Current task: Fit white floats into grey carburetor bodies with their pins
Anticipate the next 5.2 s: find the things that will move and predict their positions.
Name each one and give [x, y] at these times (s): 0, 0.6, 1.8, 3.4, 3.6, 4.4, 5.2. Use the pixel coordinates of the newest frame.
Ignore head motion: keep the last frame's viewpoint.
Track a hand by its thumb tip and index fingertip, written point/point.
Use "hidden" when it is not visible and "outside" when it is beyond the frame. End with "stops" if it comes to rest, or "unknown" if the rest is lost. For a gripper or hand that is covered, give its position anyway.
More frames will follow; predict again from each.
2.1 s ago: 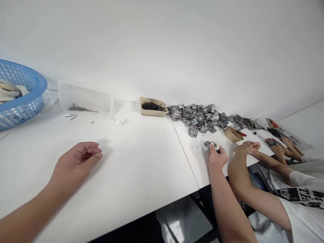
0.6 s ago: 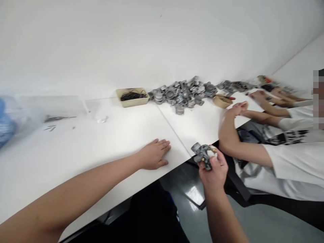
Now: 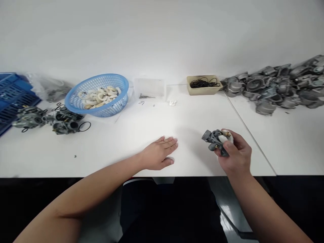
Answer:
grey carburetor body: [215, 141] [191, 136] [191, 143] hidden hidden [172, 132] [173, 136]
white plastic float: [226, 138] [198, 132] [198, 138] hidden hidden [178, 127] [178, 135]
thin metal float pin: hidden [159, 142] [157, 162] hidden hidden hidden [167, 122]
left hand: [173, 161]/[179, 146] [158, 150]/[157, 139] [161, 176]/[160, 163] unknown
right hand: [224, 140]/[224, 132] [195, 135]/[196, 127] [196, 142]/[195, 131] unknown

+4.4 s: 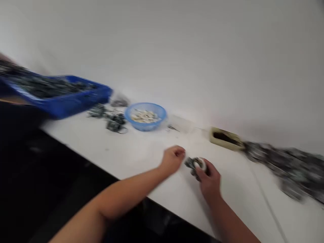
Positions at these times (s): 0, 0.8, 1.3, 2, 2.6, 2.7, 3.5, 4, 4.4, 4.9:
grey carburetor body: [194, 166] [194, 171] [193, 169] [192, 169] [193, 172] [192, 172] [191, 173] stops
white plastic float: [201, 164] [198, 172] [197, 170] [194, 169] [195, 171] [195, 170] [193, 171] [191, 168] [191, 165] [194, 167]
thin metal float pin: hidden [191, 156] [191, 155] [189, 154] [189, 155] [189, 155] [188, 156] [187, 154] [185, 153] [183, 152]
left hand: [191, 151]/[190, 151] [193, 158]/[190, 155] [190, 157]/[189, 155] [187, 156]/[188, 154] [186, 158]/[188, 155] [186, 158]/[188, 155] [186, 160]/[187, 157] [186, 160]/[186, 156] [184, 157]/[185, 154] [181, 154]/[182, 152]
right hand: [196, 163]/[197, 156] [193, 176]/[199, 163] [192, 175]/[201, 164] [190, 172]/[197, 164] [190, 174]/[198, 165] [190, 173]/[199, 165] [188, 174]/[196, 165] [186, 171]/[193, 163] [186, 168]/[192, 160] [190, 168]/[197, 162]

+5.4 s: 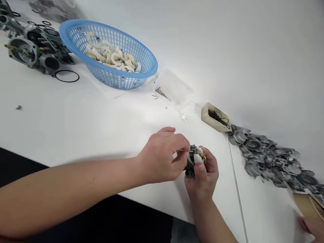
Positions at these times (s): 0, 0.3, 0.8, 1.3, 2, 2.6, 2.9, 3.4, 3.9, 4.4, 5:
grey carburetor body: [193, 162] [195, 162] [198, 162] [198, 162] [196, 167] [197, 165] stops
white plastic float: [199, 157] [199, 161] [201, 164] [201, 166] [198, 167] [198, 167] [199, 166] [201, 167] [202, 166] [201, 165] [200, 163]
left hand: [183, 150]/[186, 156] [182, 155]/[184, 160] [185, 157]/[186, 163] [187, 157]/[187, 162] [183, 158]/[188, 157] [183, 163]/[186, 156] [182, 162]/[185, 155] [184, 160]/[187, 155] [184, 158]/[187, 153] stops
right hand: [198, 160]/[202, 149] [191, 163]/[205, 152] [188, 165]/[212, 157] [187, 167]/[212, 158] [188, 169]/[206, 157] [187, 171]/[207, 159] [187, 169]/[207, 157] [200, 174]/[209, 157] [203, 173]/[210, 158] [200, 170]/[209, 157] [206, 167]/[206, 155]

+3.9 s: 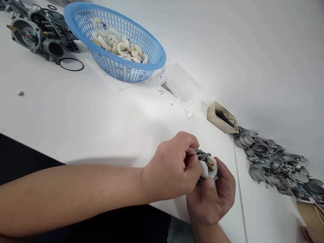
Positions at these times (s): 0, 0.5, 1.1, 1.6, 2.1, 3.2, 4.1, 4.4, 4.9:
grey carburetor body: [206, 166] [205, 166] [204, 167] [203, 167] [199, 157] [189, 155] [192, 159] [192, 160] [193, 163]
white plastic float: [209, 168] [208, 167] [206, 165] [204, 165] [199, 162] [194, 148] [201, 149] [210, 153] [199, 156]
left hand: [191, 158]/[195, 153] [190, 158]/[193, 153] [190, 157]/[193, 152] [189, 157]/[192, 154] [186, 153]/[190, 151] [180, 140]/[183, 138] [183, 143]/[186, 140] [182, 143]/[186, 141] [184, 146]/[188, 143]
right hand: [210, 176]/[218, 160] [207, 172]/[217, 159] [213, 170]/[213, 156] [208, 170]/[212, 157] [191, 167]/[211, 152] [195, 148]/[189, 143] [206, 147]/[206, 145] [217, 146]/[216, 149] [201, 145]/[201, 150]

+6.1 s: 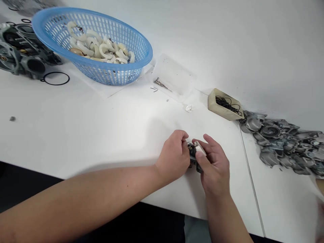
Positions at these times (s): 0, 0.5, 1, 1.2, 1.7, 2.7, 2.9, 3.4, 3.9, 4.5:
white plastic float: [199, 150] [195, 151] [196, 153] [196, 154] [194, 153] [194, 158] stops
thin metal float pin: hidden hidden hidden hidden hidden [189, 143] [186, 141] [183, 150] [186, 151] [187, 154]
left hand: [183, 142]/[187, 139] [183, 141]/[187, 138] [183, 142]/[187, 139] [183, 142]/[187, 139] [182, 141]/[184, 135] [185, 143]/[187, 137] [180, 142]/[181, 136] [175, 152]/[181, 149] [177, 153]/[181, 155] [179, 153]/[182, 158]
right hand: [198, 149]/[203, 136] [195, 152]/[197, 139] [200, 152]/[194, 145] [195, 153]/[194, 145] [190, 151]/[191, 143] [184, 159]/[196, 148] stops

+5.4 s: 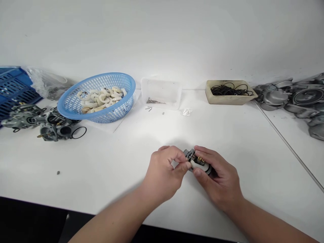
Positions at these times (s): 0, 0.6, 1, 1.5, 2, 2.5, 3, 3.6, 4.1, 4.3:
grey carburetor body: [198, 162] [197, 163] [197, 165] [198, 162] [197, 165] [194, 164] [194, 165] [194, 170] [193, 174] [191, 175]
white plastic float: [199, 165] [199, 165] [198, 166] [200, 165] [199, 169] [197, 168] [197, 169] [196, 174] [194, 176] [192, 178]
left hand: [187, 162]/[184, 166] [183, 162]/[181, 163] [184, 163]/[182, 163] [186, 157]/[184, 159] [185, 159]/[183, 161] [187, 157]/[184, 158] [189, 159]/[188, 159] [189, 164]/[187, 163] [186, 169]/[187, 168] [187, 170]/[184, 169]
right hand: [194, 167]/[194, 153] [195, 167]/[193, 152] [194, 166]/[195, 156] [204, 170]/[201, 159] [199, 176]/[203, 157] [195, 174]/[196, 158] [197, 173]/[195, 160] [195, 179]/[194, 165] [194, 183]/[193, 170] [193, 185]/[191, 171]

